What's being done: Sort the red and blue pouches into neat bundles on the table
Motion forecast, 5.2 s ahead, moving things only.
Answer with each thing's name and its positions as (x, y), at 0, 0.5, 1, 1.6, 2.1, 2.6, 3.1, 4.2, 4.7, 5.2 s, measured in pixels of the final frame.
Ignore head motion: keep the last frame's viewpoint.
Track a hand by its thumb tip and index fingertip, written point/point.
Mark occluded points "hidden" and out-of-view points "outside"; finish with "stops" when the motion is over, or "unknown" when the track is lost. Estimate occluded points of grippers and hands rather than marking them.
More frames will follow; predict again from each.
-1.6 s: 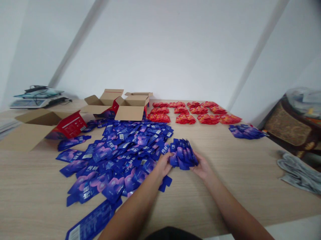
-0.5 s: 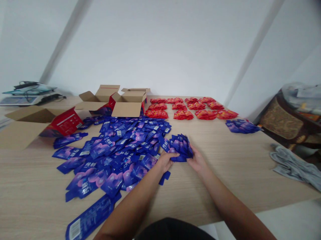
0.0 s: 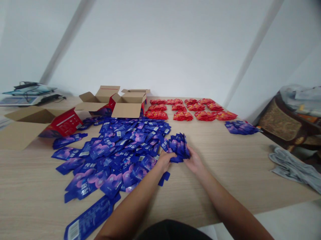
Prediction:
bundle of blue pouches: (177, 147) (178, 147) (177, 148) (177, 147) (177, 150) (182, 147) (185, 150) (183, 153) stops
left hand: (177, 156)/(174, 150) (176, 153)/(173, 147) (179, 156)/(176, 148) (177, 152)/(174, 147) (176, 148)/(172, 140) (180, 143)/(175, 135) (180, 145)/(179, 142) (187, 164)/(178, 145) (180, 163)/(177, 147) (179, 159)/(180, 144)

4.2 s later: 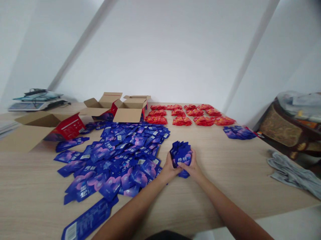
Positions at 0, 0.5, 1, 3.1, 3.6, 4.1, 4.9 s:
bundle of blue pouches: (181, 157) (181, 157) (183, 157) (184, 150) (183, 151) (181, 152) (181, 156)
left hand: (185, 168)/(176, 148) (178, 166)/(176, 151) (177, 163)/(178, 148) (183, 148)/(177, 145) (183, 150)/(179, 148) (182, 147)/(180, 145) (183, 159)/(177, 147)
right hand: (180, 163)/(188, 148) (181, 164)/(186, 148) (182, 165)/(186, 148) (187, 147)/(185, 146) (185, 150)/(184, 146) (183, 150)/(183, 146) (184, 155)/(185, 147)

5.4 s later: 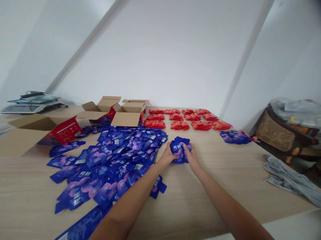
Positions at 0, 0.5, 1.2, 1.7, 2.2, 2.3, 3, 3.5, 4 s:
bundle of blue pouches: (180, 150) (181, 150) (182, 151) (183, 153) (186, 154) (185, 155) (188, 148) (182, 147) (183, 149)
left hand: (180, 157)/(174, 141) (176, 155)/(169, 141) (183, 160)/(176, 143) (184, 164)/(177, 144) (184, 164)/(181, 148) (182, 164)/(180, 148) (193, 158)/(186, 145) (181, 153)/(184, 148) (182, 158)/(181, 147)
right hand: (185, 145)/(186, 143) (191, 148)/(190, 146) (185, 151)/(187, 144) (183, 157)/(187, 148) (184, 155)/(189, 146) (184, 158)/(187, 147) (188, 147)/(189, 143) (182, 152)/(184, 141) (184, 161)/(188, 143)

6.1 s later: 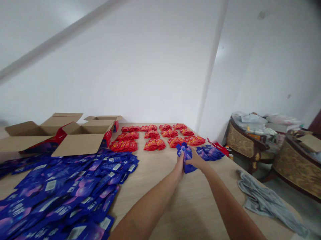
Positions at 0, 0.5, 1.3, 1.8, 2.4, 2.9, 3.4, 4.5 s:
left hand: (184, 151)/(187, 149) (184, 157)/(183, 151) (189, 167)/(183, 153) (190, 167)/(181, 152) (190, 166)/(180, 152) (188, 167)/(182, 152) (185, 168)/(182, 152) (185, 166)/(182, 156)

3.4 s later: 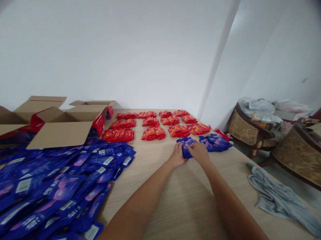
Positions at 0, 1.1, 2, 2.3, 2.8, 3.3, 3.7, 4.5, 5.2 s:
left hand: (187, 161)/(185, 143) (188, 158)/(184, 147) (190, 159)/(181, 149) (183, 153)/(176, 149) (126, 161)/(119, 149) (121, 169)/(118, 157) (106, 183)/(106, 166) (114, 142)/(114, 138) (111, 145)/(112, 139)
right hand: (188, 145)/(191, 148) (202, 146)/(201, 143) (201, 146)/(200, 144) (198, 141)/(196, 138) (137, 187)/(133, 178) (122, 157)/(123, 151) (108, 171)/(112, 163) (106, 167)/(107, 160) (106, 167)/(107, 160)

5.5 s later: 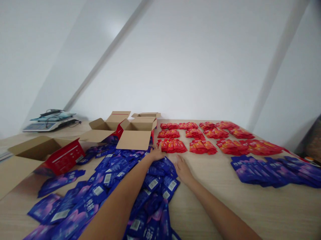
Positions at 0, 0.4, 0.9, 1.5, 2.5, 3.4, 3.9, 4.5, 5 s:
single blue pouch: hidden hidden hidden hidden (162, 223) (170, 236) (163, 236) outside outside
single blue pouch: hidden hidden hidden hidden outside (206, 224) outside outside outside
left hand: (165, 156)/(161, 145) (162, 161)/(161, 154) (175, 214)/(174, 194) outside (162, 206)/(165, 199) (168, 213)/(171, 210) (146, 206)/(168, 213) (182, 231)/(186, 228) outside
right hand: (175, 163)/(176, 155) (168, 171)/(166, 164) (188, 189)/(183, 180) outside outside/(173, 230) (230, 212)/(228, 201) outside outside/(186, 214) (196, 231)/(192, 220)

